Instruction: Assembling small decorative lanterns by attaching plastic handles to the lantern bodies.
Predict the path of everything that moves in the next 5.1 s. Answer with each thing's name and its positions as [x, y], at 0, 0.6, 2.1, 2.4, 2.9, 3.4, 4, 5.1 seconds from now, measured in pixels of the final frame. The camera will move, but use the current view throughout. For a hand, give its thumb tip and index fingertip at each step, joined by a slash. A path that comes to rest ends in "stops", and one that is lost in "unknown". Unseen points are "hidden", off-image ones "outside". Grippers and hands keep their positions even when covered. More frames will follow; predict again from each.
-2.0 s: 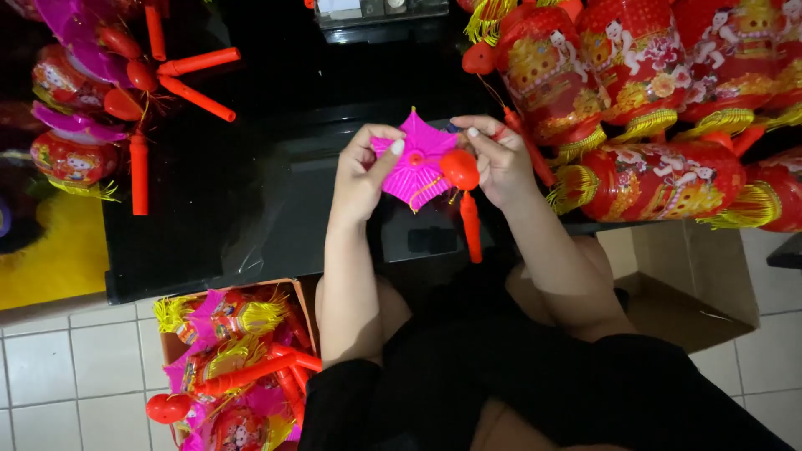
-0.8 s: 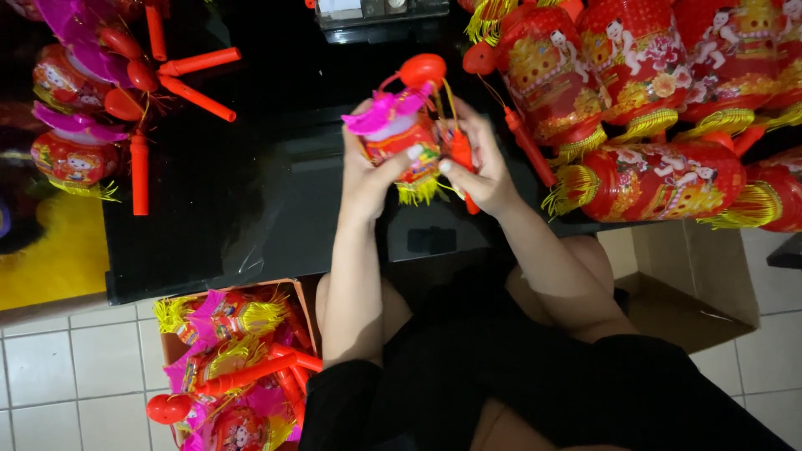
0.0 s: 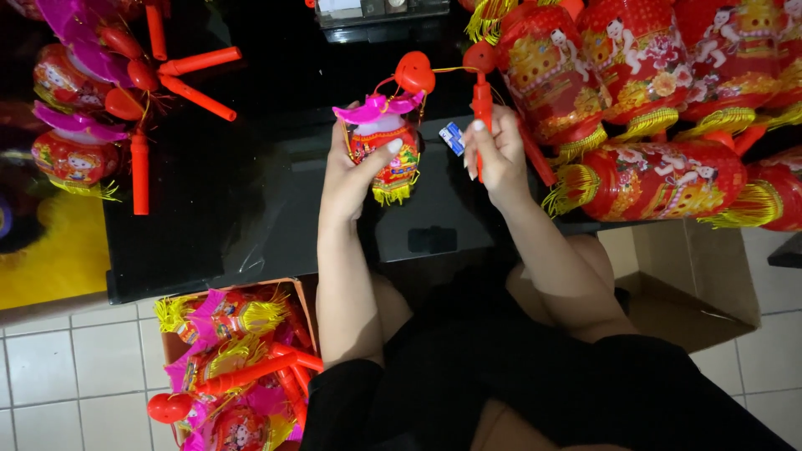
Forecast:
small red lantern with pink roof: [383, 147] [382, 143] [435, 133] [438, 136] [439, 136] [435, 132] [468, 113] [360, 150]
red plastic handle tube: [482, 135] [475, 138] [480, 151] [481, 150] [484, 148] [488, 135] [510, 132] [470, 152]
red handle cap with heart ornament: [481, 89] [469, 95] [480, 103] [481, 100] [486, 96] [496, 100] [528, 91] [452, 110]
left hand: [406, 147]/[362, 104] [393, 141]/[359, 111] [429, 156]/[416, 120] [427, 165]/[413, 135] [388, 150]/[384, 149] [392, 132]/[387, 132] [399, 143]/[399, 153] [403, 134]/[394, 135]
right hand: [479, 121]/[476, 111] [476, 124]/[458, 124] [452, 173]/[455, 115] [456, 172]/[457, 112] [465, 167]/[463, 111] [443, 168]/[467, 111] [483, 150]/[512, 82] [467, 129]/[454, 143]

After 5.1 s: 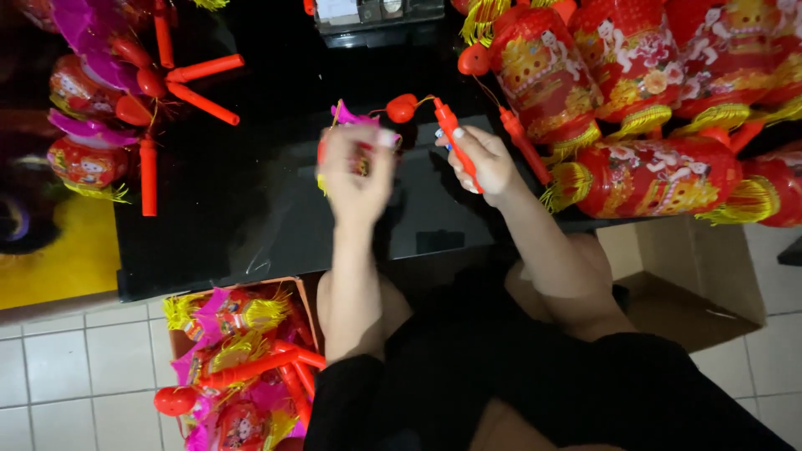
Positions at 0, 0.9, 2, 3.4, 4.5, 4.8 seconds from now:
small red lantern with pink roof: [351, 150] [301, 162] stops
red plastic handle tube: [461, 152] [430, 136] [437, 135] [431, 137] [392, 131] [385, 131]
red handle cap with heart ornament: [442, 111] [393, 119] [388, 121] [386, 119] [351, 134] [347, 134]
left hand: [392, 135]/[384, 136] [411, 124]/[412, 107] [396, 122]/[398, 107] [400, 121]/[400, 106] [374, 119]/[366, 128] [371, 120]/[364, 130]
right hand: [457, 130]/[445, 143] [451, 142]/[446, 156] [461, 131]/[459, 163] [459, 131]/[443, 130] [454, 137]/[436, 118] [424, 158]/[431, 123]

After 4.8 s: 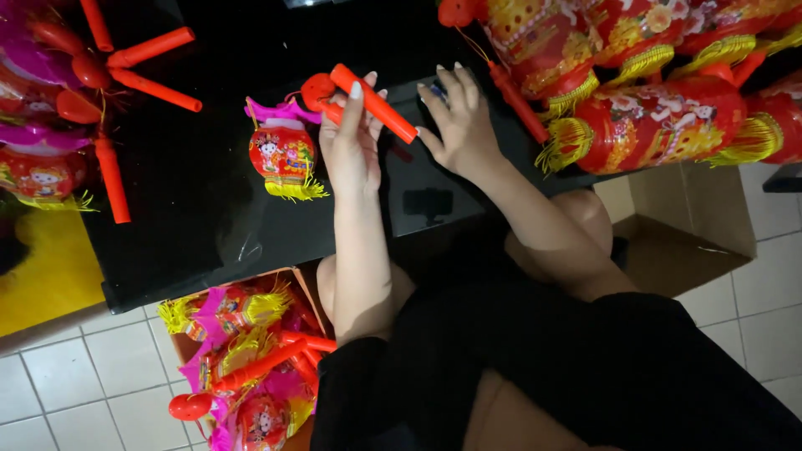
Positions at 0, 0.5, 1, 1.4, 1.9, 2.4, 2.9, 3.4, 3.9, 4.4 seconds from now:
red plastic handle tube: [375, 104] [387, 110] [401, 114] [403, 116] [427, 128] [427, 129] [431, 119] [417, 105] [410, 109] [433, 119]
red handle cap with heart ornament: [333, 111] [344, 111] [361, 112] [366, 114] [397, 121] [398, 119] [401, 118] [389, 116] [380, 115] [417, 121]
blue and white battery: [439, 91] [441, 101] [426, 105] [440, 75] [454, 82] [461, 78] [454, 82] hidden hidden hidden
blue and white battery: [450, 103] [450, 103] [450, 103] [450, 103] [450, 103] [450, 103] [450, 103] [450, 103] [441, 115] [459, 66]
left hand: [358, 93]/[352, 104] [372, 94]/[365, 111] [392, 97]/[377, 110] [398, 102]/[382, 112] [437, 120]/[403, 128] [440, 122]/[407, 127] [443, 126]/[410, 129] [429, 110]/[402, 119] [421, 104]/[393, 117] [437, 133]/[415, 127]
right hand: [417, 127]/[422, 87] [444, 116]/[423, 95] [425, 109]/[432, 102] [442, 87]/[442, 51] [453, 80]/[464, 61] [465, 76]/[478, 60] [453, 82]/[465, 65] [450, 80]/[444, 74] [448, 123]/[450, 109] [465, 71]/[467, 47]

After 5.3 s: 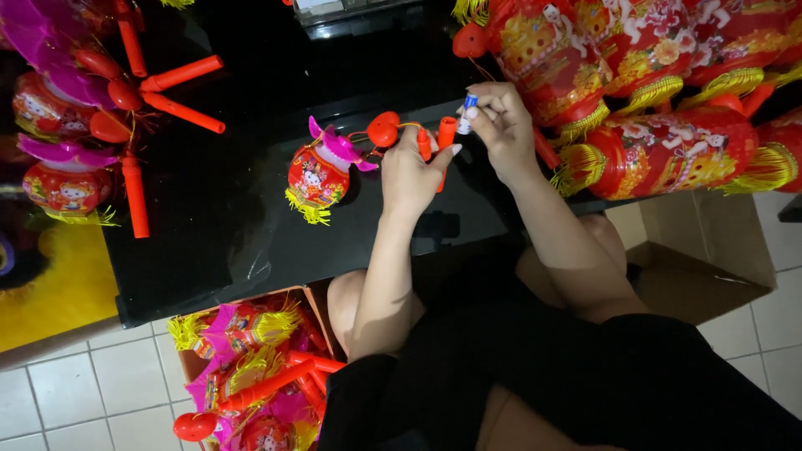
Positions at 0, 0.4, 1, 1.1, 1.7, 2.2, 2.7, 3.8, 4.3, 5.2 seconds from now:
red plastic handle tube: [445, 148] [445, 141] [451, 142] [454, 144] [443, 138] [436, 141] [428, 147] [437, 138] [444, 138] [450, 142]
red handle cap with heart ornament: [424, 144] [424, 144] [431, 146] [434, 148] [422, 143] [399, 136] [385, 131] [396, 114] [405, 110] [413, 114]
blue and white battery: hidden hidden hidden hidden hidden [419, 102] [401, 124] hidden hidden hidden
left hand: [455, 148]/[425, 154] [451, 151]/[431, 152] [452, 158]/[434, 156] [454, 161]/[437, 157] [445, 149]/[429, 153] [433, 117]/[416, 134] [371, 116]/[383, 118] [412, 113]/[398, 99] [420, 114]/[401, 93] [429, 119]/[416, 94]
right hand: [470, 112]/[472, 98] [462, 119]/[470, 102] [480, 100]/[479, 76] [480, 99]/[482, 77] [437, 141]/[430, 114] [439, 141]/[426, 126] [425, 159]/[419, 140] [439, 146]/[432, 134] [444, 143]/[438, 133] [455, 141]/[439, 134]

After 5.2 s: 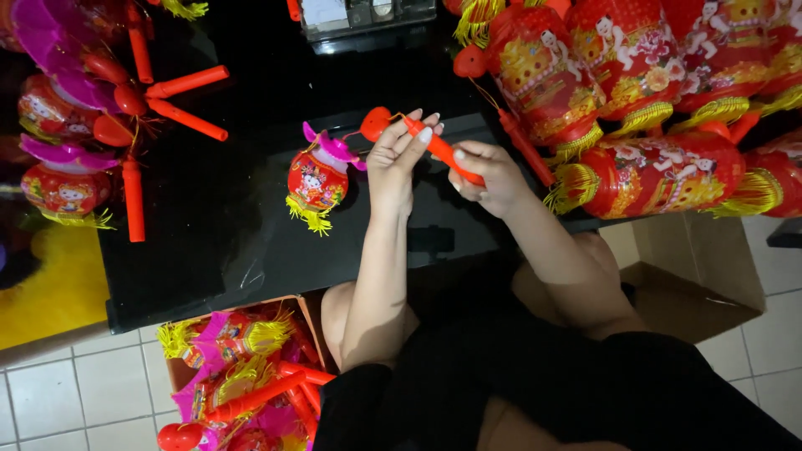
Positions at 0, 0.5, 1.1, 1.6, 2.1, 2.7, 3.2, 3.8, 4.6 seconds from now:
red plastic handle tube: [451, 157] [453, 149] [453, 153] [453, 156] [451, 153] [462, 169] [458, 168] [455, 157] [456, 165]
left hand: [432, 133]/[420, 109] [426, 129]/[411, 106] [431, 130]/[426, 120] [435, 136]/[429, 118] [435, 137]/[427, 123] [447, 146]/[441, 123] [441, 144]/[436, 123] [436, 136]/[426, 119] [430, 140]/[421, 117]
right hand: [456, 156]/[440, 148] [447, 160]/[446, 144] [447, 158]/[454, 147] [454, 153]/[449, 141] [439, 163]/[442, 153] [458, 157]/[451, 167] [454, 157]/[448, 162] [446, 159]/[450, 147] [453, 157]/[449, 153]

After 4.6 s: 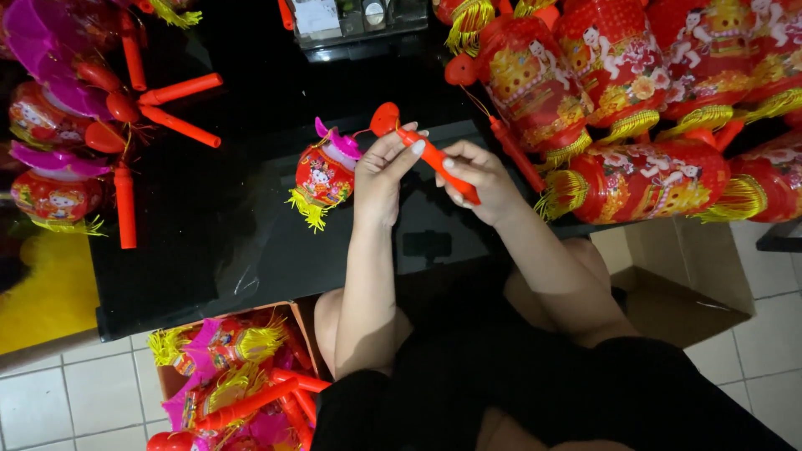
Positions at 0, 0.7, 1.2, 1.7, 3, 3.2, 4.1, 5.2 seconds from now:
small red lantern with pink roof: [326, 173] [326, 173] [326, 173] [326, 173] [326, 173] [326, 173] [360, 152] [395, 158]
red plastic handle tube: [447, 172] [444, 166] [454, 180] [455, 180] [444, 172] [450, 182] [454, 162] [465, 160]
red handle cap with heart ornament: [410, 138] [409, 144] [417, 147] [419, 145] [418, 140] [423, 143] [435, 129] [447, 119]
left hand: [421, 147]/[413, 124] [429, 151]/[415, 129] [434, 161]/[421, 131] [432, 160]/[423, 128] [432, 152]/[421, 126] [436, 158]/[426, 128] [393, 154]/[385, 128] [431, 174]/[376, 143]
right hand: [445, 163]/[440, 159] [438, 168]/[438, 159] [439, 179]/[441, 165] [443, 183]/[444, 162] [444, 161]/[435, 158] [445, 165]/[434, 165] [458, 150]/[441, 158] [459, 133]/[450, 141]

